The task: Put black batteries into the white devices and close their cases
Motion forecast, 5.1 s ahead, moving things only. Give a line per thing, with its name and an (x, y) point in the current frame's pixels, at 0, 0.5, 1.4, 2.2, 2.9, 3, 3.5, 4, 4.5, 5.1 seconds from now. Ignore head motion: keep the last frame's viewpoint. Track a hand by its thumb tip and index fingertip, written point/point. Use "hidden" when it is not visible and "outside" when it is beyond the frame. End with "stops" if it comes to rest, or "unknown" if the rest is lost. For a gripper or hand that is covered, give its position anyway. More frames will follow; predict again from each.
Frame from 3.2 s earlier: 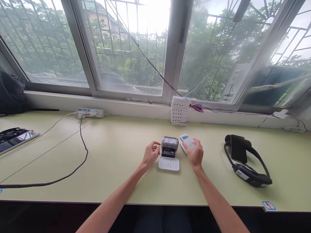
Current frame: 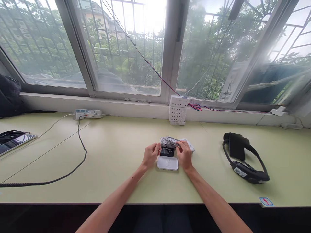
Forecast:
white device body with battery bay: (169, 142) (167, 142) (163, 146) (161, 145) (158, 145) (158, 145) (158, 144) (156, 144) (154, 143) (153, 142)
left hand: (161, 143)/(161, 152) (158, 141)/(160, 146) (157, 141)/(156, 146) (155, 141)/(153, 146) (151, 140)/(151, 144) (151, 140)/(151, 144) (151, 140)/(151, 144) (148, 140)/(149, 144) (146, 139)/(147, 143) (145, 140)/(146, 143)
right hand: (178, 146)/(175, 144) (175, 147)/(171, 146) (169, 153)/(166, 150) (175, 148)/(172, 146) (169, 152)/(168, 148) (168, 152)/(168, 148) (167, 156)/(167, 149) (167, 156)/(167, 150) (168, 152)/(166, 150) (169, 151)/(167, 150)

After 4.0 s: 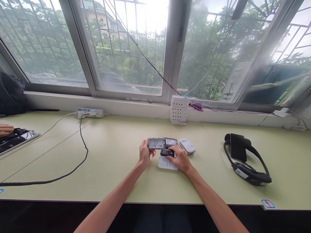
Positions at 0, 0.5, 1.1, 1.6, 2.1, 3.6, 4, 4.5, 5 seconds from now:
white device body with battery bay: (156, 144) (155, 142) (154, 141) (156, 143) (158, 144) (162, 147) stops
black battery: (167, 153) (168, 150) (169, 150) (171, 147) stops
left hand: (149, 139)/(150, 143) (147, 139)/(148, 143) (146, 140)/(147, 142) (148, 140)/(149, 143) (151, 140)/(152, 143) (157, 142)/(157, 144) stops
right hand: (168, 156)/(167, 149) (169, 152)/(167, 150) (170, 151)/(167, 150) (174, 149)/(170, 146) (173, 149)/(170, 145) (173, 150)/(171, 142) (173, 149)/(172, 140) (174, 148)/(174, 140) (173, 148)/(175, 140)

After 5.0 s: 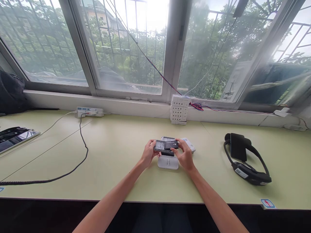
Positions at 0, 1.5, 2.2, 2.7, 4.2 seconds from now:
left hand: (157, 141)/(157, 143) (158, 141)/(157, 144) (158, 142)/(158, 143) (159, 142)/(158, 144) (164, 147)/(161, 144)

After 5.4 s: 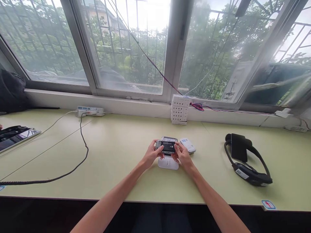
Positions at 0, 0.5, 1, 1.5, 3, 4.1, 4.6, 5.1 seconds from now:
white device body with battery bay: (166, 146) (167, 146) (167, 148) (168, 148) (168, 148) (167, 148) (165, 147) (158, 143)
black battery: (168, 146) (168, 146) (167, 148) (168, 148) (168, 147) (167, 148) (165, 147) (157, 143)
left hand: (163, 146)/(162, 143) (164, 146)/(163, 143) (165, 146)/(164, 144) (165, 146)/(164, 144) (167, 148)/(164, 145) (166, 147)/(163, 146) (163, 143)/(160, 145) (150, 138)/(151, 142)
right hand: (174, 145)/(172, 144) (174, 145)/(171, 145) (174, 146)/(172, 146) (173, 146)/(172, 145) (170, 150)/(171, 145) (169, 150)/(171, 145) (170, 148)/(172, 143) (166, 156)/(166, 151)

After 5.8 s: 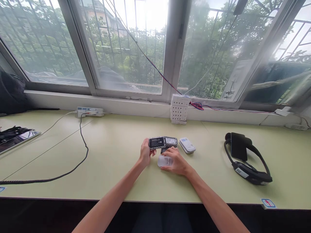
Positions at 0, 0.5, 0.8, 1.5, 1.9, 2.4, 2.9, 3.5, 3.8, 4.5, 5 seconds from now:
white device body with battery bay: (157, 143) (158, 143) (158, 143) (158, 143) (158, 142) (161, 145) (162, 147) (163, 148) stops
white back cover with blue label: (166, 161) (166, 161) (167, 159) (168, 155) (168, 154) (170, 151) (170, 152) (169, 151) (169, 151) (166, 147) (165, 148)
left hand: (149, 137)/(150, 142) (150, 137)/(151, 142) (150, 137)/(152, 143) (150, 137)/(152, 142) (149, 137)/(152, 141) (154, 138)/(156, 141) (163, 143)/(162, 143) (167, 148)/(165, 144) (167, 147)/(164, 144) (162, 144)/(159, 142) (162, 144)/(161, 142)
right hand: (162, 170)/(161, 157) (162, 167)/(162, 157) (162, 165)/(162, 157) (166, 155)/(165, 155) (168, 152)/(165, 154) (173, 146)/(172, 146) (173, 147)/(172, 145) (172, 148)/(169, 145) (172, 148)/(170, 144) (167, 152)/(168, 142) (167, 153)/(168, 143)

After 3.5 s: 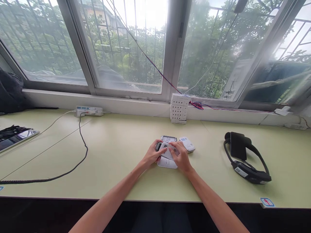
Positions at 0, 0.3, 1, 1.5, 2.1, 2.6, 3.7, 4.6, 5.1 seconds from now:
white device body with battery bay: (163, 148) (163, 148) (164, 147) (164, 148) (164, 148) (164, 149) (165, 148) (166, 145) (167, 143)
white back cover with blue label: (169, 151) (168, 150) (165, 146) (164, 147) (164, 147) (164, 147) (165, 147) (166, 144) (167, 142)
left hand: (167, 148)/(164, 144) (166, 147)/(164, 143) (162, 143)/(159, 141) (162, 144)/(160, 142) (161, 142)/(162, 143) (161, 142)/(162, 143) (160, 141)/(161, 145) (162, 143)/(161, 146) (163, 144)/(161, 145)
right hand: (171, 148)/(168, 145) (171, 147)/(170, 144) (167, 151)/(168, 142) (166, 152)/(167, 142) (166, 153)/(167, 142) (166, 152)/(167, 142) (166, 152)/(168, 141) (172, 146)/(174, 137) (167, 150)/(174, 137)

